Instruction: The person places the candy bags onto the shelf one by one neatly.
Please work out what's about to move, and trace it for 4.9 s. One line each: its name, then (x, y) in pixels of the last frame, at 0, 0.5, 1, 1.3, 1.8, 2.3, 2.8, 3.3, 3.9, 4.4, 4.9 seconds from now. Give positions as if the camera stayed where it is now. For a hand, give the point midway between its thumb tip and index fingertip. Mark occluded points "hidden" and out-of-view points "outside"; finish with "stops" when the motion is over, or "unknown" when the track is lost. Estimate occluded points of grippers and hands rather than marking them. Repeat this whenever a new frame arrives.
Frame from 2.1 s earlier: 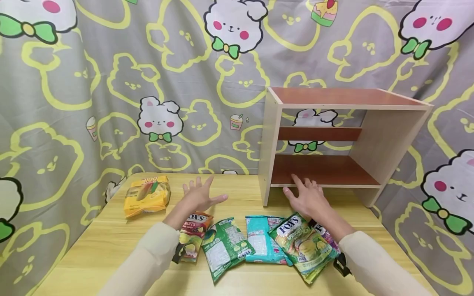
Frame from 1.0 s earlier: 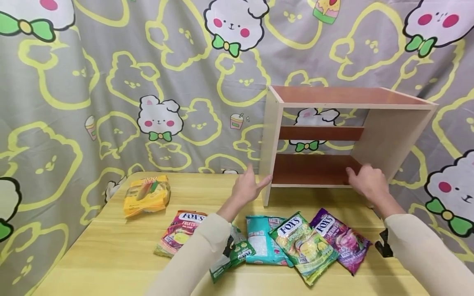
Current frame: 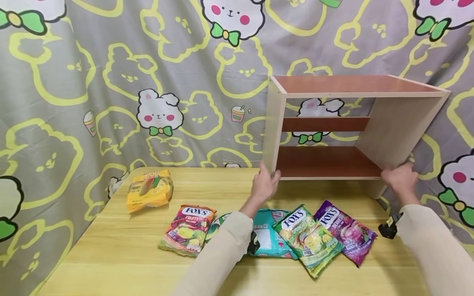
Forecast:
wooden shelf with red-brown boards: (345, 135) (345, 135) (345, 135) (345, 135) (345, 135) (345, 135) (337, 136) (323, 136) (289, 136) (265, 135) (257, 135)
left hand: (271, 165) (271, 166) (273, 168) (273, 168) (275, 173) (274, 175) (268, 176) (252, 176) (224, 174) (205, 171) (199, 171)
right hand: (403, 167) (396, 175) (395, 177) (395, 177) (396, 177) (395, 178) (388, 180) (371, 181) (341, 180) (321, 178) (314, 176)

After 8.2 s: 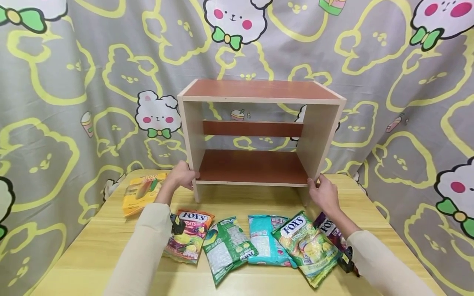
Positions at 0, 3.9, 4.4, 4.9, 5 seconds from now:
purple Fox's berries candy bag: (330, 231) hidden hidden (339, 223) (339, 220)

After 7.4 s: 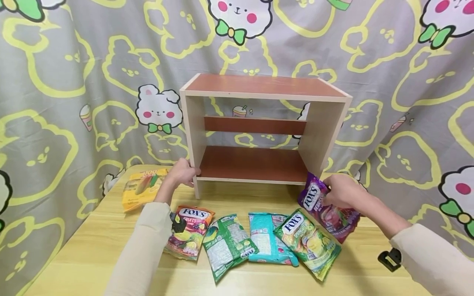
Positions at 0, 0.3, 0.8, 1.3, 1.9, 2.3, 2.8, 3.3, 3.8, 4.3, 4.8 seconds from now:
purple Fox's berries candy bag: (329, 208) (318, 200) (301, 187) (286, 166) (286, 118) (293, 85) (298, 90) (296, 89) (290, 86) stops
right hand: (325, 200) (313, 193) (296, 178) (287, 154) (287, 100) (302, 67) (314, 70) (314, 64) (303, 77) (311, 80) (308, 83)

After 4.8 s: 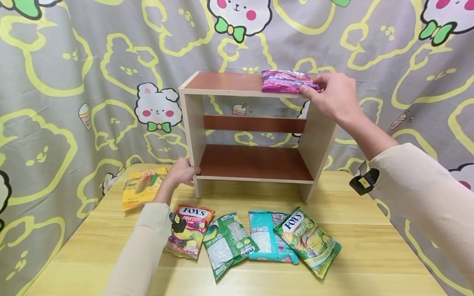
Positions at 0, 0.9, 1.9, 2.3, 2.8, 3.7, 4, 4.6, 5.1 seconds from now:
purple Fox's berries candy bag: (288, 82) (285, 81) (269, 81) (244, 80) (219, 79) (212, 78) stops
right hand: (308, 81) (291, 93) (268, 94) (242, 95) (214, 98) (209, 96) (210, 94) (211, 94) (216, 89)

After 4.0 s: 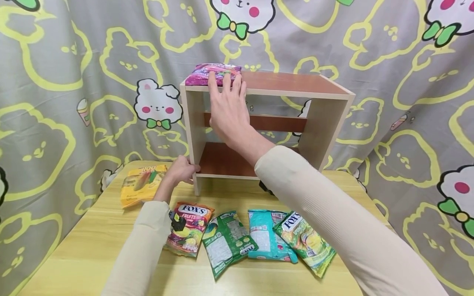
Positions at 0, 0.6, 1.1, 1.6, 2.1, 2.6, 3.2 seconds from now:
right hand: (212, 92) (213, 91) (218, 87) (239, 81) (260, 118) (279, 155) (297, 184)

